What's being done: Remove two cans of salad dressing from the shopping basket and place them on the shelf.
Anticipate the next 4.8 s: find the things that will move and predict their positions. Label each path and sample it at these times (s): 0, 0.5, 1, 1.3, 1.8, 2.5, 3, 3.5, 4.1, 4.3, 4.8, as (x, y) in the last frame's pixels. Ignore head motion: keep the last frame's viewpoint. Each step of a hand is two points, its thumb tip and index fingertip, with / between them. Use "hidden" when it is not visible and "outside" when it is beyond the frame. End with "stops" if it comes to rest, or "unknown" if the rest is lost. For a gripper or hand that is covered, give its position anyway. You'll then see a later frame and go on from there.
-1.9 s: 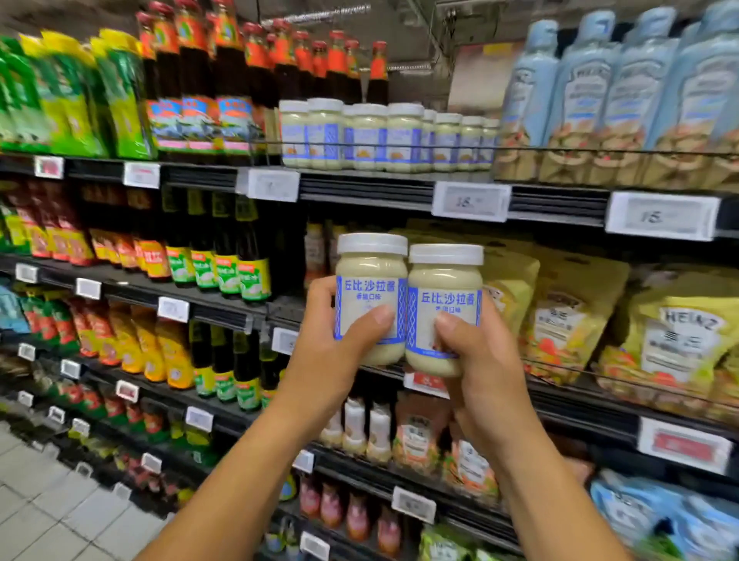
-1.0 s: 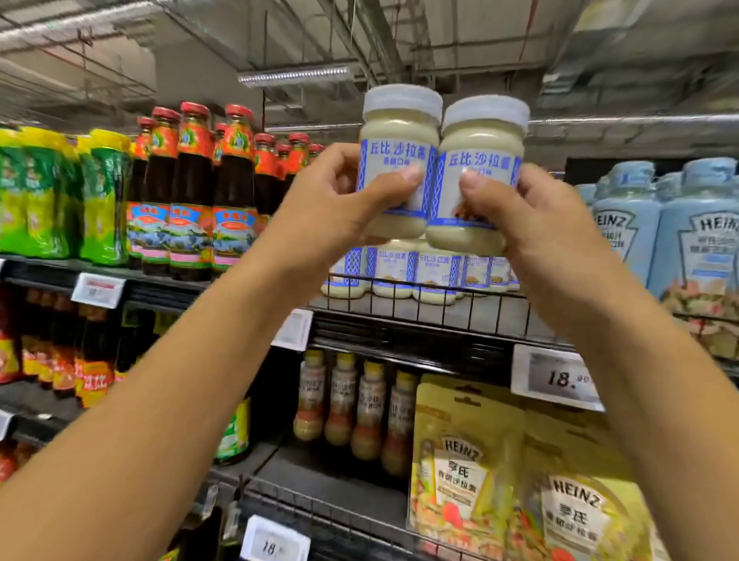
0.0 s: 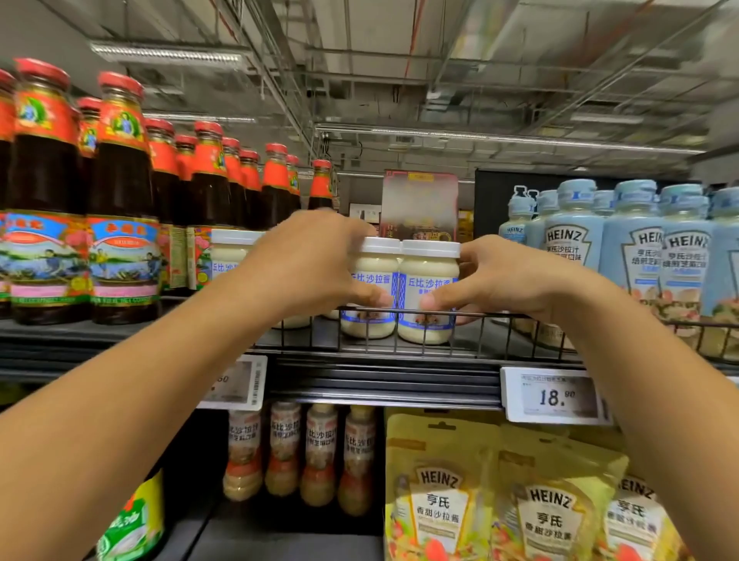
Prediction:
white-lidded salad dressing jar with blue label: (371, 288) (345, 286) (341, 285) (344, 289) (344, 289) hidden hidden hidden hidden hidden hidden
white-lidded salad dressing jar with blue label: (428, 291) (401, 289) (398, 288) (400, 288) (400, 288) hidden hidden hidden hidden hidden hidden
left hand: (392, 299)/(376, 246) (368, 288)/(352, 244) (359, 291)/(349, 248) (355, 225)/(341, 191) (577, 366)/(576, 344) unknown
right hand: (420, 306)/(412, 285) (389, 308)/(417, 283) (384, 308)/(412, 275) (407, 265)/(432, 232) (609, 356)/(622, 350) unknown

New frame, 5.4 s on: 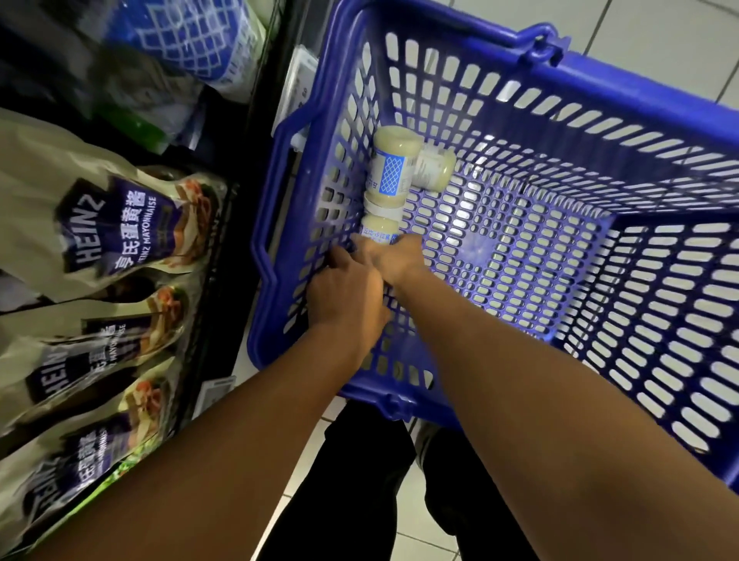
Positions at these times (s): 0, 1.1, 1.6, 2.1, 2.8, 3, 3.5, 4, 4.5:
white-lidded salad dressing jar with blue label: (379, 229) (549, 318) hidden hidden hidden hidden hidden hidden hidden
left hand: (372, 298)/(345, 249) (495, 240)/(490, 235) unknown
right hand: (353, 237)/(383, 246) (523, 324)/(506, 305) unknown

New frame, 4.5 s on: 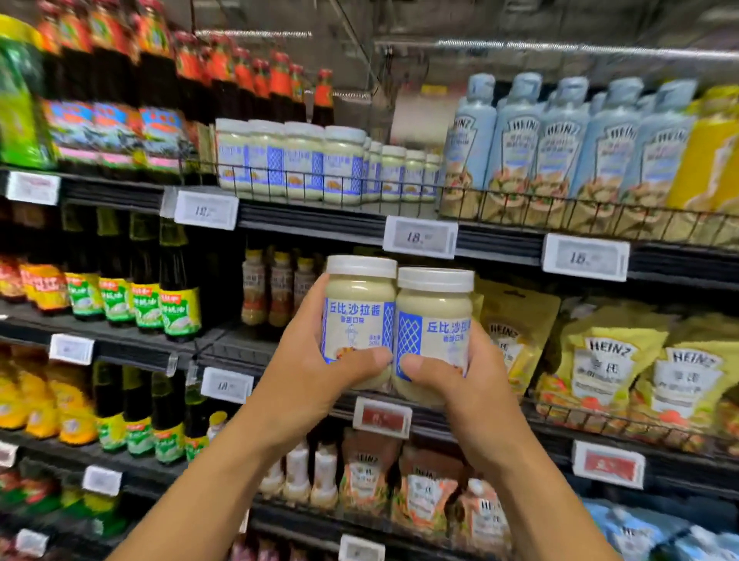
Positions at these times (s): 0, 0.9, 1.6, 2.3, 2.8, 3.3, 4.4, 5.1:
white-lidded salad dressing jar with blue label: (359, 322) (322, 89) (330, 122) (364, 122) (377, 171) stops
white-lidded salad dressing jar with blue label: (433, 333) (353, 95) (372, 167) (363, 183) hidden hidden hidden hidden
left hand: (390, 344)/(379, 279) (336, 104)/(337, 60) (342, 134)/(343, 85) (381, 138)/(379, 89) (385, 182)/(393, 142) (387, 177)/(387, 147) (380, 157)/(381, 116) (431, 201)/(434, 194)
right hand: (403, 361)/(409, 309) (350, 128)/(373, 93) (378, 189)/(398, 147) (398, 139)/(391, 123) (379, 174)/(388, 169) (382, 188)/(402, 179) (378, 178)/(404, 173) (462, 216)/(459, 210)

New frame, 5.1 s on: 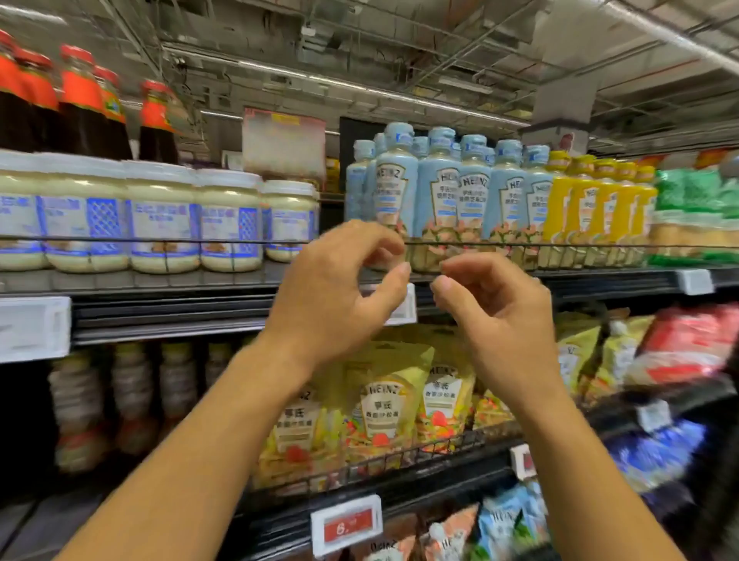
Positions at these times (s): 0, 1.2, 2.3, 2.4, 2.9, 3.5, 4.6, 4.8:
left hand: (401, 263)/(397, 254) outside outside outside outside outside outside outside
right hand: (436, 277)/(437, 272) outside outside outside outside outside outside outside

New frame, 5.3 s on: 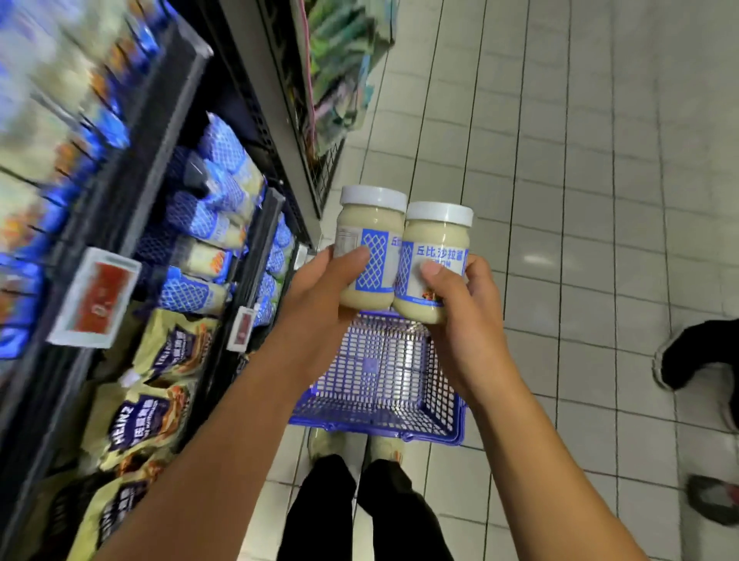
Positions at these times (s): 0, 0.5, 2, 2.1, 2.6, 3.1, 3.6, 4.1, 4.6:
white-lidded salad dressing jar with blue label: (433, 261) (410, 59) hidden hidden hidden hidden hidden hidden hidden
left hand: (362, 260)/(374, 252) (278, 167)/(263, 102) unknown
right hand: (420, 271)/(428, 263) (381, 78)/(392, 97) unknown

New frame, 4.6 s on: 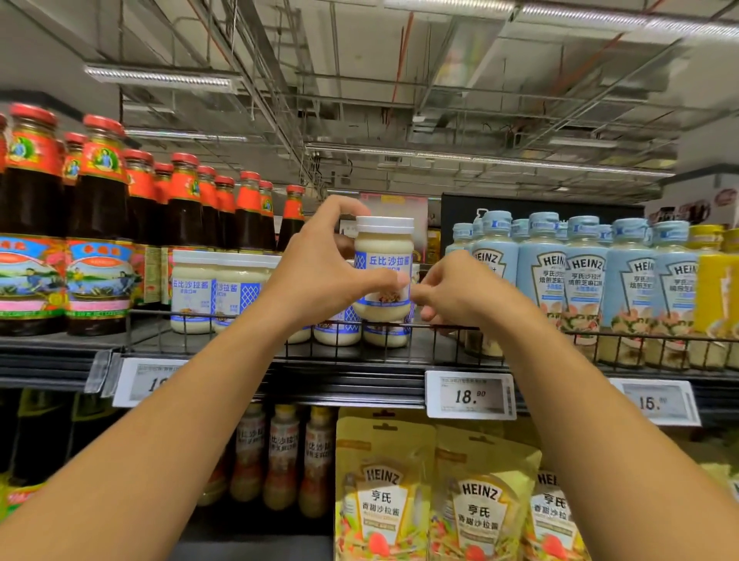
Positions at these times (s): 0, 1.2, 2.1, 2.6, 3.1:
white-lidded salad dressing jar with blue label: (383, 268) (391, 307) (389, 306) (390, 304) (382, 302)
left hand: (405, 283)/(376, 219) (411, 319)/(383, 269) (398, 317)/(382, 266) (397, 316)/(375, 269) (380, 282)/(371, 252)
right hand: (394, 292)/(416, 303) (393, 320)/(410, 323) (385, 325)/(405, 313) (385, 324)/(404, 315) (402, 286)/(408, 280)

